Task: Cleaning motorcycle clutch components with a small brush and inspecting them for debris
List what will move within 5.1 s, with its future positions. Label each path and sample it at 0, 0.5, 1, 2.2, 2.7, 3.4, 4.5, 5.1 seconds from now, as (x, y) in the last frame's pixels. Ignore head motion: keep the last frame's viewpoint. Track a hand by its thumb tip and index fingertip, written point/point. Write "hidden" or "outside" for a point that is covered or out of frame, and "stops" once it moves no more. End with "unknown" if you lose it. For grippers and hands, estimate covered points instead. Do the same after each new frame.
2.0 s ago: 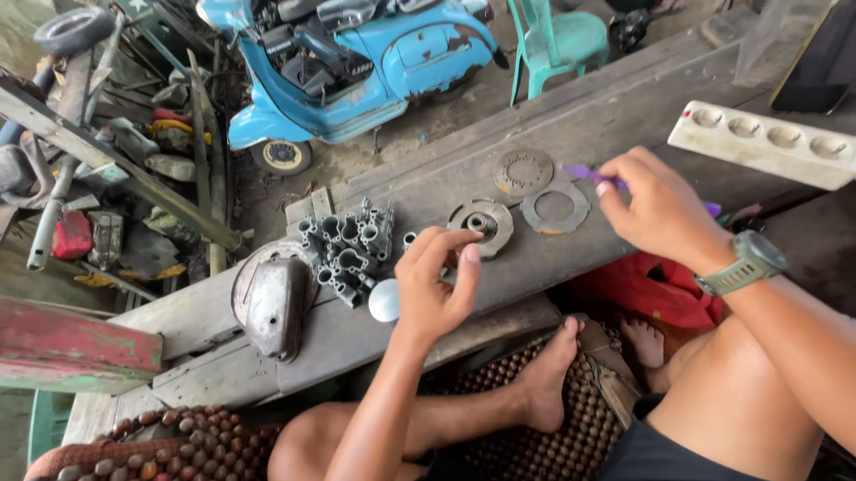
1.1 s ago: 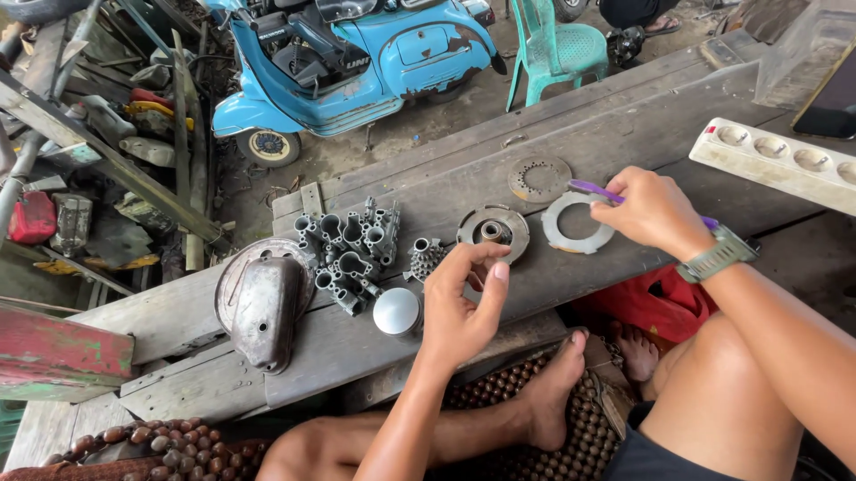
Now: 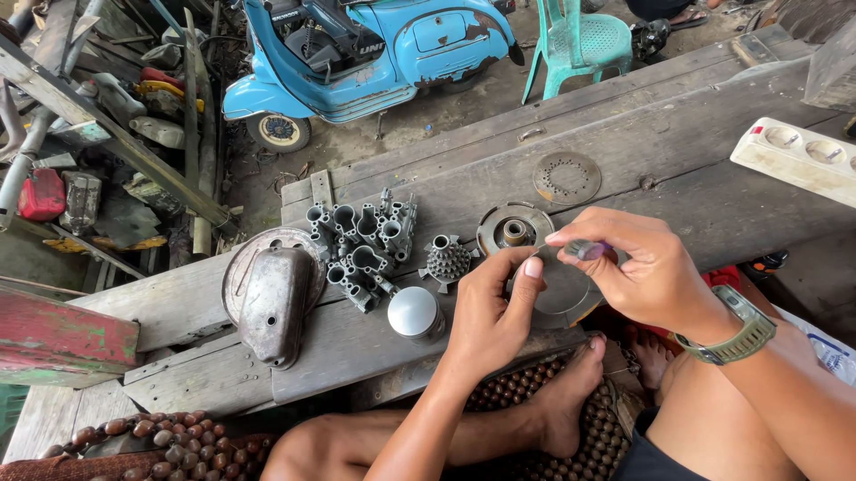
purple toothbrush: (590, 250) (592, 236) (598, 237) (600, 246) (605, 239) (597, 243) (605, 245) (607, 243)
gray ring-shaped clutch plate: (556, 282) (540, 265) (511, 255) (496, 266) (493, 267) (481, 264) (475, 264) (473, 264)
left hand: (537, 267)/(543, 259) (518, 257)/(530, 247) (462, 244)/(479, 232) (455, 251)/(474, 201) (439, 249)/(475, 200) (423, 246)/(461, 199) (416, 248)/(455, 198) (415, 248)/(455, 195)
right hand: (569, 259)/(557, 244) (575, 256)/(563, 215) (585, 251)/(586, 220) (575, 263)/(570, 244) (580, 255)/(577, 238) (571, 256)/(564, 242) (579, 258)/(573, 242) (580, 256)/(574, 243)

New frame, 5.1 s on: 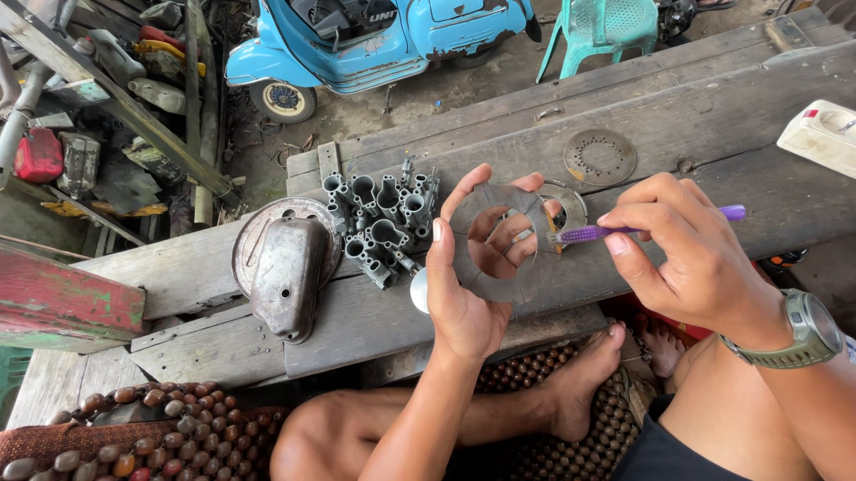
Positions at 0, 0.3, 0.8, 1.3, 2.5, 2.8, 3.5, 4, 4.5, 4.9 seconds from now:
purple toothbrush: (645, 224) (645, 225) (646, 226) (635, 227) (615, 248) (616, 245) (631, 245) (640, 231) (633, 237) (627, 239)
gray ring-shaped clutch plate: (502, 242) (500, 241) (502, 243) (507, 245) (512, 249) (512, 249) (510, 256) (510, 262) (506, 263) (503, 260)
left hand: (442, 222)/(483, 168) (437, 221)/(480, 168) (437, 220)/(482, 167) (446, 222)/(488, 172) (449, 227)/(495, 174) (448, 228)/(495, 175) (447, 227)/(504, 183) (440, 232)/(502, 184) (440, 241)/(511, 184) (445, 239)/(511, 181)
right hand: (612, 238)/(608, 223) (612, 239)/(608, 223) (615, 241)/(609, 224) (600, 246)/(596, 231) (586, 256)/(586, 247) (587, 253)/(588, 245) (592, 261)/(604, 261) (601, 240)/(608, 251) (598, 250)/(603, 251) (603, 248)/(608, 250)

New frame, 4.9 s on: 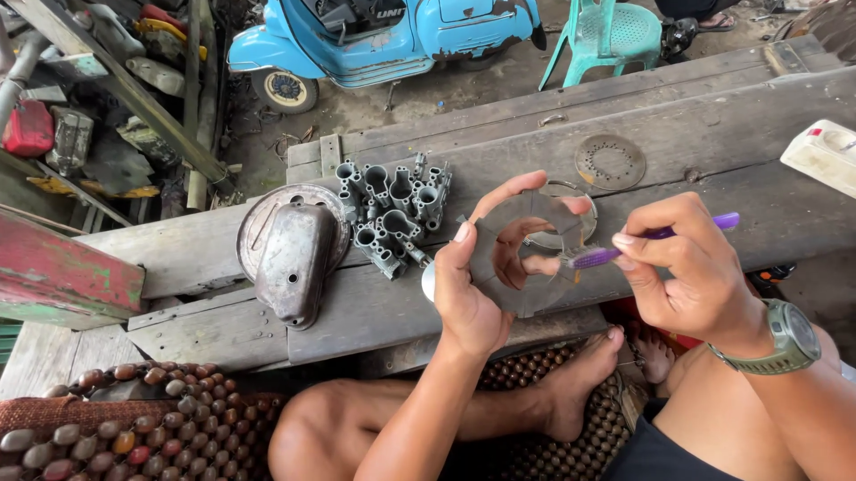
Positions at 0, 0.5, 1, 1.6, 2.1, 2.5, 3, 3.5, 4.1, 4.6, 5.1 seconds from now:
purple toothbrush: (647, 242) (651, 244) (654, 245) (655, 245) (657, 245) (656, 245) (659, 245) (655, 248) (664, 248) (649, 233) (619, 232)
gray ring-shaped clutch plate: (527, 254) (529, 256) (531, 255) (533, 256) (534, 256) (534, 256) (535, 258) (536, 258) (540, 260) (533, 248) (509, 241)
left hand: (471, 228)/(539, 175) (473, 231)/(541, 177) (477, 231)/(546, 178) (478, 231)/(550, 178) (478, 231)/(550, 178) (478, 231)/(550, 178) (479, 232)/(551, 179) (480, 231)/(551, 180) (484, 231)/(556, 183) (481, 219)/(547, 179) (458, 212)/(519, 178)
right hand: (621, 250)/(630, 251) (624, 253)/(632, 255) (626, 253)/(634, 255) (629, 254)/(638, 256) (629, 253)/(638, 257) (629, 253)/(638, 257) (631, 252)/(639, 257) (626, 258)/(636, 257) (630, 256)/(639, 257) (623, 249)/(627, 245) (596, 251)/(601, 246)

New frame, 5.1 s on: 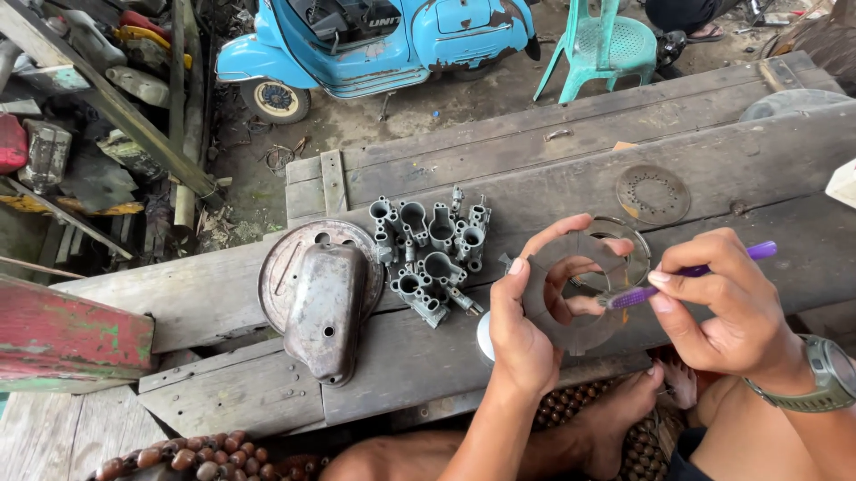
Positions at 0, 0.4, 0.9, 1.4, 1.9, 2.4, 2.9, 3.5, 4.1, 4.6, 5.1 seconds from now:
purple toothbrush: (686, 277) (690, 279) (697, 278) (702, 282) (706, 281) (698, 281) (687, 284) (693, 270) (690, 272) (686, 264) (673, 254)
gray ring-shaped clutch plate: (576, 291) (578, 295) (586, 297) (592, 301) (594, 302) (592, 303) (583, 301) (581, 298) (583, 297) (564, 293) (558, 293)
left hand: (520, 260)/(582, 219) (521, 263)/(586, 222) (529, 265)/(594, 224) (534, 267)/(600, 227) (535, 268)/(600, 229) (537, 269)/(600, 229) (527, 270)/(586, 224) (523, 271)/(581, 222) (527, 268)/(585, 223) (509, 270)/(562, 218) (501, 273)/(552, 221)
right hand: (657, 294)/(668, 292) (659, 297)/(669, 294) (662, 298)/(673, 295) (666, 301)/(673, 297) (667, 301)/(674, 297) (659, 299)/(668, 296) (655, 301)/(663, 299) (653, 299)/(656, 295) (650, 299)/(651, 291) (643, 293)/(648, 291) (627, 284)/(637, 288)

